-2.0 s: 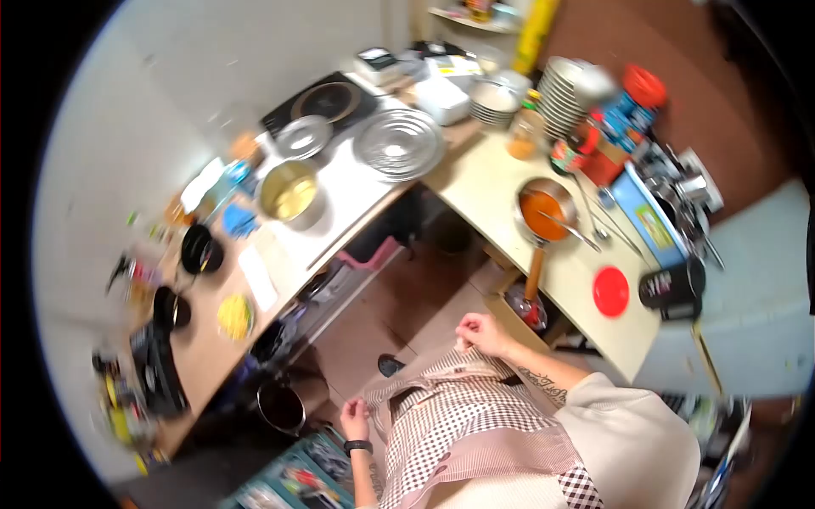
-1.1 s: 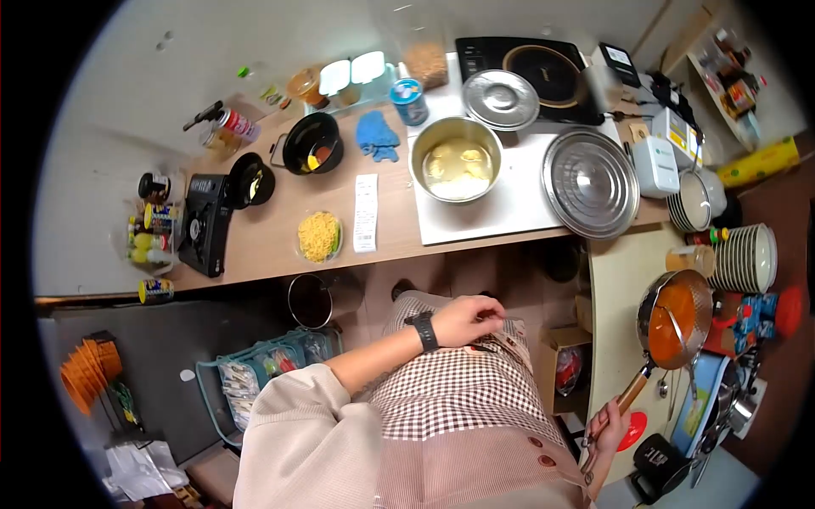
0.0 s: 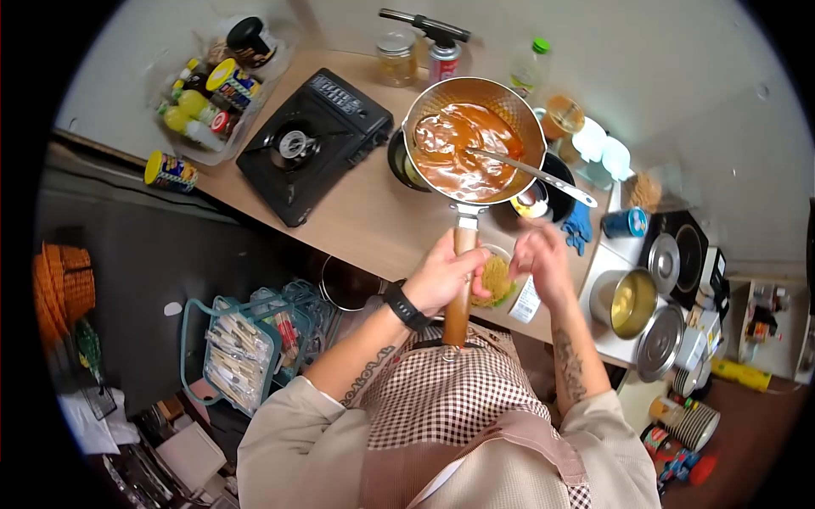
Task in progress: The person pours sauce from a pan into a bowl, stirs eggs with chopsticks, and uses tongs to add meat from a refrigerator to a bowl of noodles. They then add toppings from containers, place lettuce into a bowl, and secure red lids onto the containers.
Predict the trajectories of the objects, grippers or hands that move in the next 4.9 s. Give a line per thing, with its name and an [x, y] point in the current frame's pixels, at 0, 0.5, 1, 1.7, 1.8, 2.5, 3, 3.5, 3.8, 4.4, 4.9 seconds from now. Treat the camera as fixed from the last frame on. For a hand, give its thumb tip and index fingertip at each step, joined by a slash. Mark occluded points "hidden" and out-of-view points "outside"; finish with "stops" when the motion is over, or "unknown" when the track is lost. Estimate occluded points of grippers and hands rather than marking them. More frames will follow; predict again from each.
steel saucepan with wooden handle: [474, 141] [369, 128] [359, 132] [340, 135] [333, 136] [335, 137] [354, 134] [346, 133] [346, 135] [359, 128] [360, 127]
long steel ladle: [522, 168] [444, 117] [466, 130] [482, 120] [485, 123] [472, 142] [452, 132] [477, 129] [490, 147] [439, 132] [461, 129]
left hand: [487, 251]/[481, 245] [404, 228]/[397, 225] [395, 227]/[388, 227] [377, 223]/[369, 224] [373, 223]/[365, 224] [377, 223]/[369, 224] [387, 222]/[379, 224] [381, 219]/[373, 219] [379, 219]/[372, 219] [386, 217]/[378, 220] [388, 215]/[380, 216]
right hand: [525, 238]/[518, 227] [483, 118]/[468, 116] [513, 111]/[499, 119] [541, 98]/[528, 106] [544, 103]/[532, 110] [512, 186]/[500, 177] [491, 116]/[480, 122] [534, 111]/[521, 118] [531, 143]/[520, 143] [471, 155]/[461, 144] [517, 111]/[504, 117]

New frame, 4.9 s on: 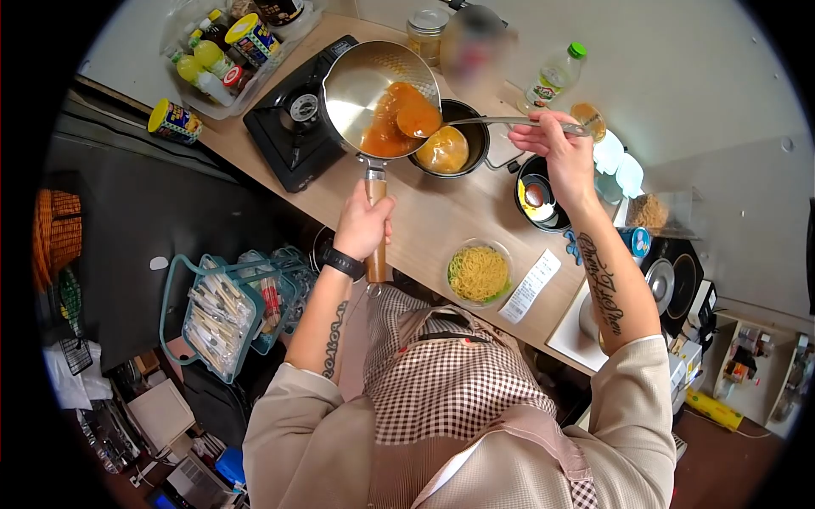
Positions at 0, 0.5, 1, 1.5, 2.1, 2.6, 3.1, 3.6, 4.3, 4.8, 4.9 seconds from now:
steel saucepan with wooden handle: [381, 101] [373, 101] [381, 98] [382, 97] [374, 99] [381, 96] [383, 94] [375, 93] [438, 97] [532, 133] [541, 139]
long steel ladle: [480, 120] [504, 140] [462, 117] [472, 116] [505, 139] [464, 120] [474, 113] [510, 124] [575, 160] [602, 181] [605, 191]
left hand: [393, 197]/[384, 196] [388, 194]/[379, 194] [393, 194]/[383, 194] [394, 191]/[385, 191] [387, 191]/[379, 190] [393, 190]/[383, 190] [394, 189]/[385, 190] [388, 185]/[379, 184] [433, 197]/[422, 195] [504, 226]/[494, 219] [512, 231]/[501, 223]
right hand: [545, 112]/[530, 116] [555, 148]/[543, 146] [498, 164]/[488, 152] [530, 110]/[516, 113] [560, 140]/[546, 141] [503, 171]/[493, 159] [530, 108]/[515, 111] [569, 124]/[555, 125] [610, 213]/[604, 198] [624, 203]/[615, 195] [636, 205]/[623, 200]

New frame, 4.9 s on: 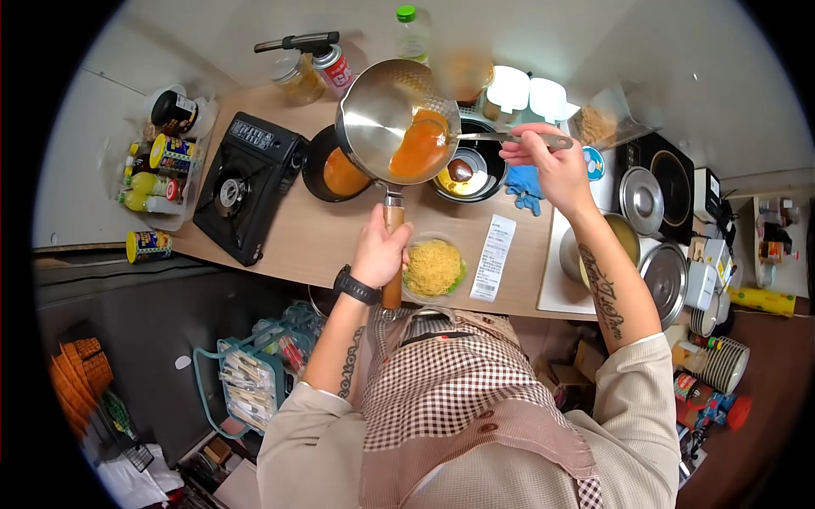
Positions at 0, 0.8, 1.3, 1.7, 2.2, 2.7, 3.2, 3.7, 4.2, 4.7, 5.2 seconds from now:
steel saucepan with wooden handle: [397, 122] [406, 116] [419, 116] [428, 115] [421, 113] [418, 113] [434, 113] [453, 127] [477, 147] [363, 203] [323, 373]
long steel ladle: [480, 136] [543, 165] [534, 154] [511, 144] [533, 155] [543, 177] [517, 141] [538, 161] [559, 215] [506, 206] [316, 316]
left hand: [410, 224]/[400, 220] [416, 217]/[406, 212] [424, 217]/[412, 212] [432, 218]/[418, 210] [424, 217]/[401, 197] [422, 214]/[408, 205] [430, 220]/[415, 210] [422, 227]/[412, 213] [418, 229]/[409, 213] [395, 316]/[390, 309] [348, 417]/[346, 420]
right hand: [525, 132]/[510, 134] [598, 166]/[583, 166] [577, 205]/[571, 193] [553, 157]/[541, 151] [594, 153]/[577, 154] [587, 210]/[577, 201] [549, 177]/[541, 162] [572, 207]/[566, 193] [576, 248]/[572, 235] [602, 267]/[575, 245] [336, 320]/[333, 316]

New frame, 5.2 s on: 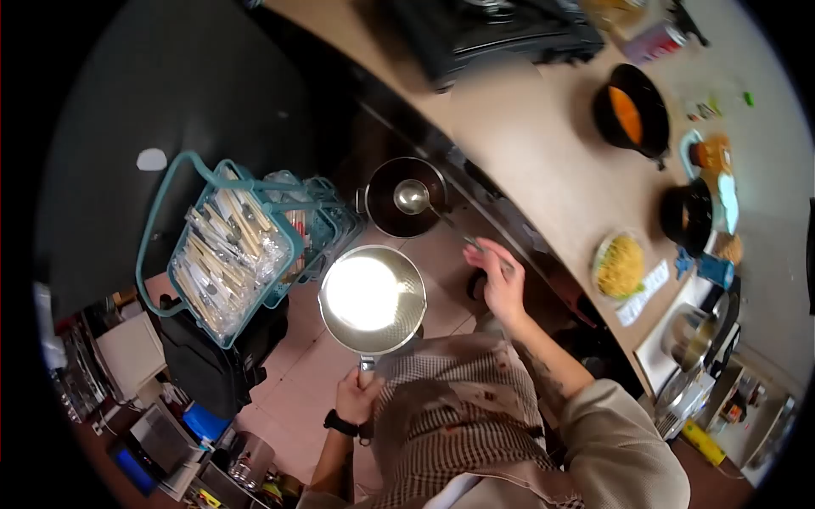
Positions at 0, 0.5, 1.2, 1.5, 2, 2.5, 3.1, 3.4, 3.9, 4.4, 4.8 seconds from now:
steel saucepan with wooden handle: [372, 300] [377, 293] [373, 288] [371, 284] [375, 268] [392, 246] [454, 248] [465, 235] [397, 263] [381, 270] [379, 274]
long steel ladle: [452, 225] [420, 203] [399, 190] [408, 190] [416, 192] [458, 225] [664, 405] [696, 426] [503, 308] [428, 221] [394, 203]
left hand: [382, 379]/[375, 381] [384, 348]/[380, 347] [378, 335]/[375, 337] [375, 336]/[372, 337] [379, 327]/[375, 330] [397, 338]/[390, 341] [433, 396]/[422, 390] [437, 401]/[426, 393] [425, 370]/[417, 367] [415, 318]/[410, 320] [408, 313]/[404, 313]
right hand: [490, 252]/[480, 243] [411, 194]/[409, 193] [413, 185]/[410, 187] [424, 187]/[420, 188] [451, 194]/[444, 194] [547, 237]/[526, 231] [668, 421]/[674, 422] [682, 430]/[696, 443] [572, 337]/[554, 324] [481, 223]/[471, 219] [401, 197]/[400, 197]

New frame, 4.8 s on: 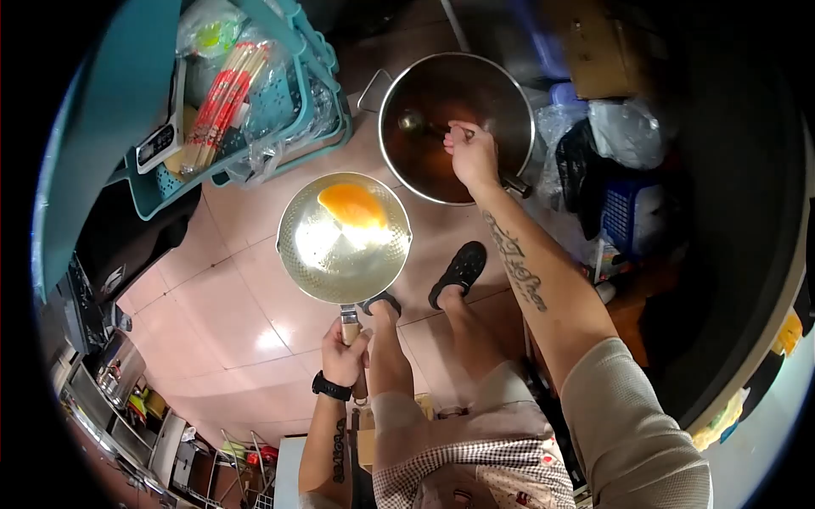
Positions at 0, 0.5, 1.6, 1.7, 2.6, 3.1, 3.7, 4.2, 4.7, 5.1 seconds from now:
long steel ladle: [436, 129] [425, 127] [527, 173] [534, 184] hidden hidden hidden hidden hidden hidden
left hand: [369, 331]/[362, 328] [362, 313]/[356, 310] [367, 348]/[357, 346] [369, 356]/[359, 354] unknown
right hand: [455, 127]/[450, 126] [458, 122]/[456, 124] [600, 211]/[578, 199] [629, 244]/[602, 227] unknown

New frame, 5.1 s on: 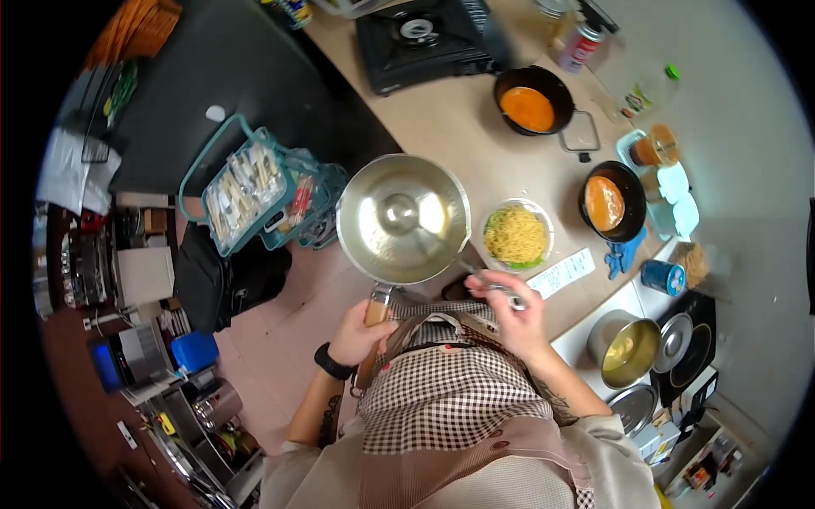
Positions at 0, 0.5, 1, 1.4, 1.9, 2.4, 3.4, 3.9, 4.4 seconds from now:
steel saucepan with wooden handle: [402, 220] [255, 310] [234, 338] [239, 362] [346, 360] [538, 490] [512, 507] outside outside
long steel ladle: [452, 257] [282, 322] [252, 347] [265, 370] [368, 393] [529, 505] outside outside outside
left hand: [394, 324]/[387, 317] [274, 378]/[271, 373] [259, 393]/[258, 390] [277, 412]/[274, 409] [312, 419]/[311, 409] [484, 494]/[488, 489] [485, 503]/[489, 498] outside/[503, 498] [414, 430]/[410, 418]
right hand: [489, 292]/[482, 274] [318, 349]/[312, 318] [365, 323]/[372, 308] [359, 316]/[361, 305] [422, 424]/[429, 405] outside outside outside outside

